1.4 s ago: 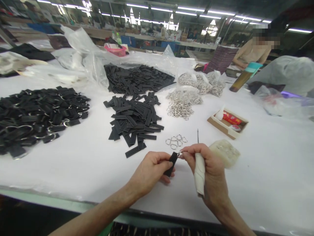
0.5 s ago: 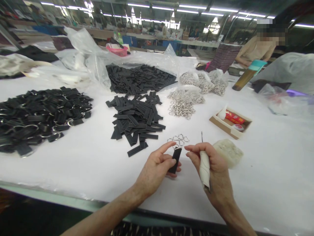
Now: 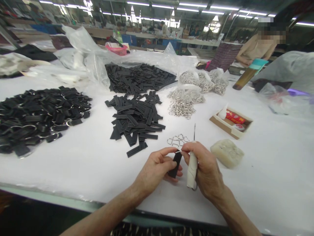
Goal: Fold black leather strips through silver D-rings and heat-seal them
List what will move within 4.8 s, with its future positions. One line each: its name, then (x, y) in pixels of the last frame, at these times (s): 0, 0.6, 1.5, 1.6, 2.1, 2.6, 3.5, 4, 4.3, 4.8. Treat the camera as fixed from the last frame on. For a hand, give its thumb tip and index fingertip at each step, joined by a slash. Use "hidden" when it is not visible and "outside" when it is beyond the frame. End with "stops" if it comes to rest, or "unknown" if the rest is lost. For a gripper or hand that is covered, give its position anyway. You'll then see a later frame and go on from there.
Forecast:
white-wrapped heat-sealing tool: (193, 167) (202, 173) (201, 190) (201, 190) (195, 191) (195, 171) (193, 171) (197, 168) stops
black leather strip: (175, 165) (176, 171) (175, 165) (174, 163) (175, 162) (176, 156) (176, 161) stops
silver D-ring: (179, 151) (181, 157) (175, 160) (174, 157) (177, 159) hidden hidden hidden hidden hidden
left hand: (178, 163)/(178, 150) (180, 169)/(178, 155) (178, 162)/(176, 152) (177, 161)/(176, 153) (177, 158)/(178, 159) (180, 158)/(184, 165) (177, 161)/(181, 168) (182, 166)/(189, 165) (182, 164)/(187, 166) (180, 163)/(183, 169)
right hand: (185, 154)/(183, 155) (190, 160)/(188, 158) (189, 170)/(187, 171) (190, 172)/(187, 175) (186, 173)/(184, 180) (181, 160)/(187, 159) stops

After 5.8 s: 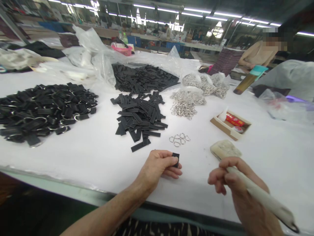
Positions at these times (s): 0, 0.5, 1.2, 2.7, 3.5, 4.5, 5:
white-wrapped heat-sealing tool: (253, 190) (301, 197) (277, 162) (237, 156) (243, 143) (254, 171) (233, 169)
black leather strip: (176, 159) (187, 158) (193, 160) (196, 161) (195, 168) (182, 158) (150, 156)
left hand: (181, 159)/(181, 164) (192, 157)/(191, 163) (199, 159)/(198, 165) (200, 163)/(203, 168) (199, 169)/(201, 177) (185, 155)/(188, 162) (155, 154)/(156, 159)
right hand: (222, 169)/(221, 168) (256, 168)/(255, 169) (251, 148)/(252, 158) (215, 149)/(217, 161) (217, 144)/(224, 154) (223, 160)/(225, 171) unknown

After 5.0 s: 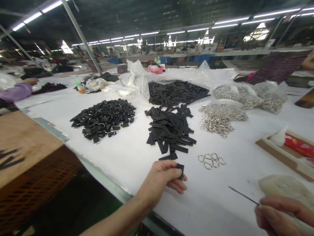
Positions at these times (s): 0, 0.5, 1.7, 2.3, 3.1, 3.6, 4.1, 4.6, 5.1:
white-wrapped heat-sealing tool: outside (276, 213) (214, 188) (240, 200) (249, 198) (254, 201) (248, 198) (225, 221) outside
black leather strip: (168, 158) (168, 158) (179, 166) (198, 179) (210, 184) (210, 185) (206, 184) (209, 180) (210, 183)
silver D-ring: (208, 165) (208, 165) hidden (210, 171) (215, 180) (216, 184) (205, 183) (208, 178) (212, 184)
left hand: (185, 170)/(185, 177) (123, 126)/(118, 120) (181, 166)/(180, 167) (202, 180)/(203, 183) (206, 185)/(214, 192) (208, 188)/(214, 195) (207, 186)/(210, 169) (216, 186)/(218, 181) (215, 182)/(211, 183)

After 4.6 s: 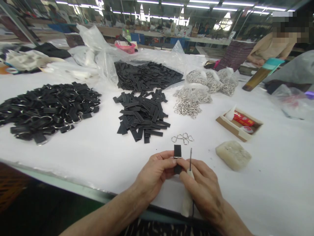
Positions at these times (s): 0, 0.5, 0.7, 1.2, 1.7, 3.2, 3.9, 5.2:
white-wrapped heat-sealing tool: (188, 189) (198, 197) (198, 188) (196, 175) (195, 172) (194, 171) (278, 197) (308, 175)
black leather strip: (178, 159) (178, 161) (178, 157) (177, 157) (177, 158) (178, 159) (180, 160) (201, 163)
left hand: (182, 163)/(184, 158) (182, 159)/(179, 161) (180, 157)/(182, 161) (181, 161)/(182, 161) (179, 160)/(182, 164) (183, 160)/(185, 164) (184, 159)/(186, 164) (207, 164)/(208, 170)
right hand: (184, 170)/(179, 178) (187, 175)/(186, 186) (186, 165)/(187, 167) (182, 161)/(186, 162) (182, 158)/(186, 160) (183, 157)/(187, 161) (248, 177)/(237, 165) (269, 153)/(272, 168)

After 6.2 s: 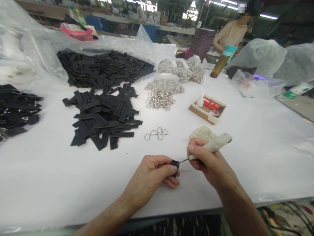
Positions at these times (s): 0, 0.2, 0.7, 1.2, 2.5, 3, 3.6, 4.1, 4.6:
white-wrapped heat-sealing tool: (210, 147) (203, 143) (225, 133) (232, 157) (177, 178) (177, 160) (147, 155) (162, 149) (176, 155)
black leather strip: (175, 167) (175, 170) (170, 169) (164, 169) hidden hidden hidden hidden hidden
black leather strip: (123, 134) (123, 134) (123, 134) (123, 134) (123, 134) (125, 138) (125, 144) (125, 156) (145, 154)
silver D-ring: (147, 136) (147, 136) (147, 136) (147, 136) (147, 136) (147, 136) (147, 140) (147, 143) (151, 148)
left hand: (177, 167)/(183, 175) (177, 170)/(181, 180) (176, 169)/(177, 179) (170, 168)/(171, 176) outside (113, 145)/(125, 144) (123, 145)/(124, 149) (127, 156)/(127, 155) (142, 158)/(149, 158)
right hand: (188, 146)/(196, 159) (183, 143)/(192, 157) (203, 130)/(207, 143) (199, 148)/(204, 162) (157, 165)/(158, 162) (167, 152)/(166, 153) (147, 145)/(143, 150) (150, 142)/(148, 145) (153, 145)/(160, 147)

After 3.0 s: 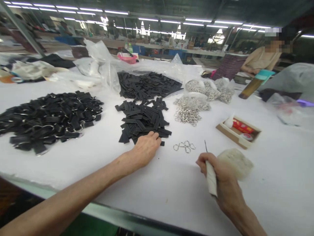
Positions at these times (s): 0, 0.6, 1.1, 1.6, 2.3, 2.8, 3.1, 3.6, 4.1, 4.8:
white-wrapped heat-sealing tool: (211, 174) (177, 162) (198, 159) (214, 168) (206, 169) (192, 191) (199, 199) (202, 187) (203, 184) (205, 181)
black leather strip: (159, 142) (161, 147) (164, 158) (179, 161) (178, 163) (178, 160) (181, 163) (184, 164) (183, 164) (184, 168)
silver D-ring: (176, 147) (178, 149) (180, 151) (186, 157) (178, 158) (177, 157) (181, 161) hidden hidden hidden
left hand: (150, 146)/(158, 147) (160, 148)/(160, 151) (167, 158)/(164, 157) (176, 163)/(181, 165) (179, 162)/(182, 162) (180, 161)/(182, 154) (179, 159)/(182, 159) (185, 163)/(190, 168) (186, 170)/(191, 171) (186, 171)/(192, 175)
right hand: (200, 164)/(199, 165) (178, 153)/(173, 157) (186, 150)/(183, 152) (192, 154)/(197, 156) (191, 157)/(195, 163) (188, 174)/(181, 181) (190, 178)/(186, 184) (192, 168)/(193, 168) (190, 167)/(194, 166) (189, 166)/(194, 167)

